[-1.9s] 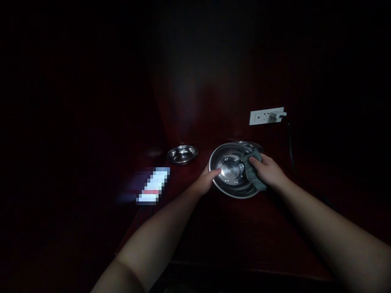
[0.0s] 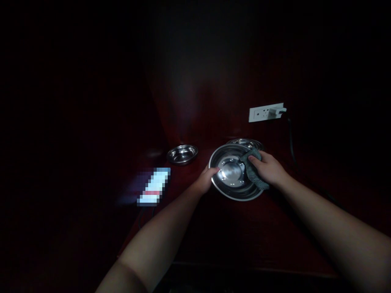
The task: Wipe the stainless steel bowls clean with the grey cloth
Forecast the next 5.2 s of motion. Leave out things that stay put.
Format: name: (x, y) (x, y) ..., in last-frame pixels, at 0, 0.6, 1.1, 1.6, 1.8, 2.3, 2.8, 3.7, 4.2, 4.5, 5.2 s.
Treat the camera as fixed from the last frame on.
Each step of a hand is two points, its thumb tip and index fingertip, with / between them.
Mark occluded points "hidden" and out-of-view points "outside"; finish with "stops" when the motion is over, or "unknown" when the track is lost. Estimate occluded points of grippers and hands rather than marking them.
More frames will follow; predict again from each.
large stainless steel bowl: (236, 173) (240, 178) (243, 184) (242, 180) (241, 168) (234, 168) (237, 178) (243, 190) (245, 189) (245, 184) (242, 177)
left hand: (219, 168)/(222, 162) (222, 170)/(225, 163) (224, 172)/(229, 167) (214, 160)/(229, 164) (215, 160)/(221, 154) (220, 166)/(218, 155) unknown
right hand: (249, 157)/(246, 158) (248, 159)/(246, 160) (246, 161)/(244, 162) (247, 159)/(245, 160) (252, 154)/(250, 156) (246, 157)/(246, 156) (247, 159)/(245, 168) (244, 161)/(243, 167) (244, 171)/(243, 165) (245, 165)/(246, 168) (248, 159)/(249, 161)

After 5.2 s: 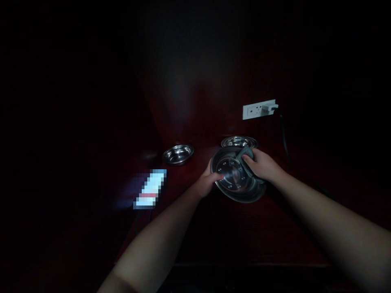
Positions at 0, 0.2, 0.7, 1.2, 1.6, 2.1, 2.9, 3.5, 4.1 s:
large stainless steel bowl: (238, 174) (240, 179) (238, 173) (234, 169) (236, 177) (240, 188) (243, 198) (237, 167) (238, 173)
grey cloth: (247, 160) (246, 160) (248, 159) (247, 161) (246, 162) (241, 165) (237, 168) (251, 158) (250, 163)
left hand: (224, 177)/(222, 155) (223, 178)/(224, 158) (219, 167)/(220, 154) (220, 175)/(219, 157) (218, 174)/(225, 166) (216, 174)/(227, 179) (218, 171)/(229, 181) (215, 164)/(218, 154) (221, 173)/(220, 157)
right hand: (243, 156)/(244, 158) (241, 158)/(243, 159) (243, 156)/(245, 157) (243, 155)/(244, 157) (241, 158)/(242, 159) (237, 164)/(238, 165) (233, 170)/(237, 171) (247, 152)/(248, 154) (244, 155)/(244, 157)

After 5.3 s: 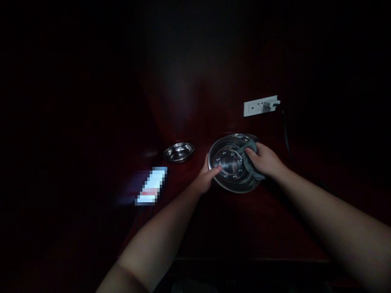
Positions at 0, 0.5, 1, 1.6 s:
large stainless steel bowl: (235, 164) (238, 172) (238, 173) (233, 164)
left hand: (221, 167)/(217, 150) (221, 169)/(224, 155) (220, 165)/(222, 154) (223, 168)/(218, 150)

